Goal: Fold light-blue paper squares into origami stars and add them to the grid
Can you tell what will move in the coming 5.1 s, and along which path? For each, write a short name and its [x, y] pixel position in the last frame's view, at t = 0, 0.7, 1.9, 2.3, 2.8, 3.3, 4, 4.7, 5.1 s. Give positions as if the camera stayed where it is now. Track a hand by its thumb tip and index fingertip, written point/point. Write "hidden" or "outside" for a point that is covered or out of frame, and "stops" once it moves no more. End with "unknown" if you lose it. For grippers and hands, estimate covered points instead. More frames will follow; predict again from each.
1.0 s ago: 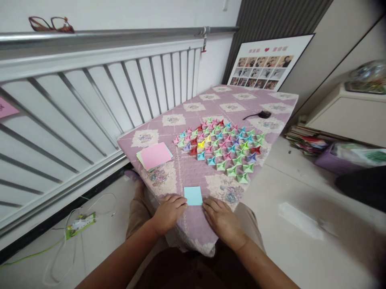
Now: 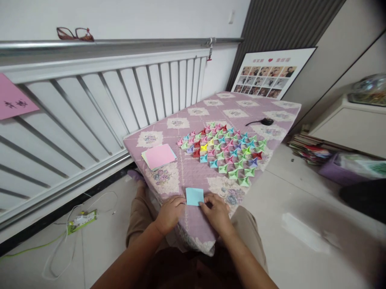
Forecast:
left hand: [183, 207]/[187, 206] [183, 212]/[190, 212] [174, 212]/[181, 210] [175, 208]/[176, 209] [176, 203]/[173, 207] [176, 202]/[172, 207] [176, 202]/[172, 207] [183, 209]/[189, 206] [184, 211]/[191, 208]
right hand: [202, 201]/[204, 203] [196, 210]/[195, 208] [191, 212]/[191, 211] [192, 207]/[194, 211] [190, 204]/[195, 209] [190, 203]/[195, 208] [190, 203]/[195, 208] [192, 204]/[195, 207] [194, 211]/[192, 208]

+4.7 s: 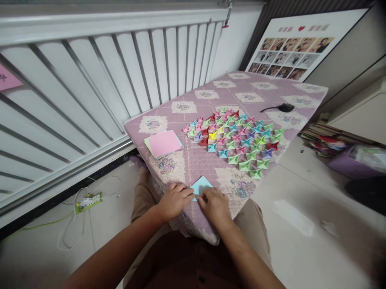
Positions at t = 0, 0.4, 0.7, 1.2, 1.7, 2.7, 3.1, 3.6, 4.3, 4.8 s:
left hand: [191, 201]/[196, 198] [191, 203]/[198, 200] [190, 205]/[198, 202] [180, 203]/[187, 200] [171, 203]/[179, 199] [189, 200]/[193, 196] [189, 199]/[192, 195] [178, 184]/[183, 174] [200, 196]/[202, 194] [200, 196]/[203, 196]
right hand: [199, 195]/[203, 199] [203, 203]/[200, 200] [203, 209]/[197, 201] [204, 210]/[199, 202] [205, 209]/[200, 204] [206, 206]/[205, 205] [199, 201]/[200, 202] [210, 188]/[213, 193] [210, 191]/[212, 179] [212, 193]/[208, 191]

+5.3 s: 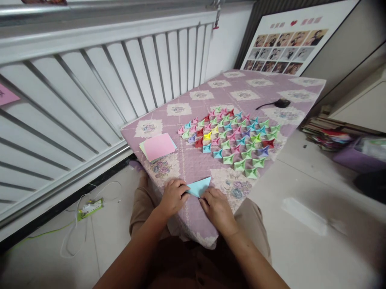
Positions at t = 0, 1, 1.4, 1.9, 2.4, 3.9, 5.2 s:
left hand: [188, 194]/[190, 190] [186, 187]/[182, 190] [186, 187]/[182, 190] [186, 187]/[182, 190] [186, 187]/[182, 189] [188, 193]/[195, 191] [192, 203]/[200, 193]
right hand: [201, 198]/[202, 201] [200, 193]/[204, 199] [199, 192]/[204, 198] [199, 192]/[203, 198] [199, 192]/[204, 198] [198, 203]/[193, 195] [205, 208]/[201, 203]

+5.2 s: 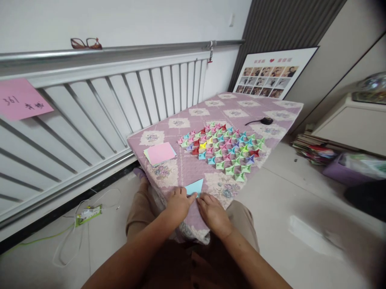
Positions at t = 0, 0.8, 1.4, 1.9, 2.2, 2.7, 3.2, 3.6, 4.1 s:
light-blue origami paper: [194, 188] [189, 190] [189, 192] [189, 192] [191, 191] [194, 190] [195, 179] [190, 160] [191, 159]
left hand: [188, 201]/[196, 192] [189, 201]/[195, 194] [181, 202]/[186, 191] [178, 198]/[178, 189] [187, 191]/[186, 184] [190, 192]/[187, 185] [188, 185]/[190, 183] [185, 164]/[185, 165] [184, 162]/[186, 163]
right hand: [200, 204]/[196, 200] [186, 180]/[189, 170] [186, 181]/[189, 170] [187, 181]/[189, 170] [188, 180]/[190, 171] [194, 174]/[196, 166] [207, 167]/[208, 165] [200, 167]/[203, 167] [192, 165]/[194, 168]

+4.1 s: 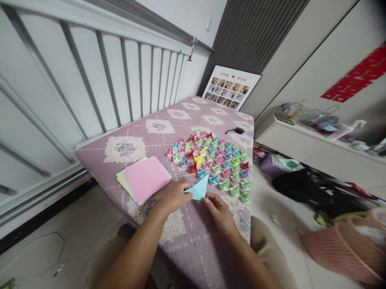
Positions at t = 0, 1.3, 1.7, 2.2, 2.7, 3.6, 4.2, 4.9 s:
light-blue origami paper: [199, 189] [193, 182] [195, 189] [194, 192] [193, 196] [194, 197] [197, 201] [199, 200]
right hand: [204, 199]/[203, 199] [197, 196]/[196, 197] [210, 194]/[206, 193] [201, 208]/[199, 201] [200, 209]/[198, 204] [201, 209]/[200, 205] [204, 208]/[201, 204] [204, 205]/[201, 201]

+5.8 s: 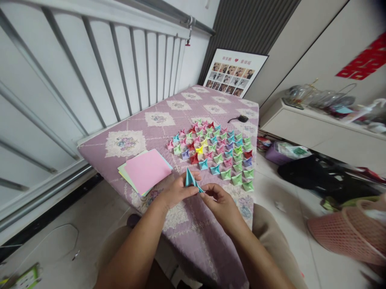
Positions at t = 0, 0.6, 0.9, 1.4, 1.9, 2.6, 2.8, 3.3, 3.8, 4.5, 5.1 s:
light-blue origami paper: [192, 181] [192, 180] [191, 180] [194, 183] [192, 181] [192, 182] [194, 183] [201, 188] [204, 185] [205, 189] [211, 187]
left hand: [198, 190]/[199, 174] [198, 190]/[199, 175] [198, 190]/[198, 175] [198, 192]/[199, 176] [198, 191]/[199, 176] [199, 192]/[198, 176] [199, 193]/[199, 179] [199, 197]/[202, 187] [199, 189]/[202, 181] [199, 186]/[196, 189] [203, 188]/[205, 181]
right hand: [200, 192]/[201, 190] [201, 191]/[201, 189] [200, 192]/[200, 189] [202, 190]/[203, 190] [200, 193]/[202, 190] [203, 194]/[200, 191] [204, 195]/[199, 191] [205, 190]/[202, 189] [206, 187]/[204, 190] [203, 187]/[202, 183] [214, 188]/[218, 188]

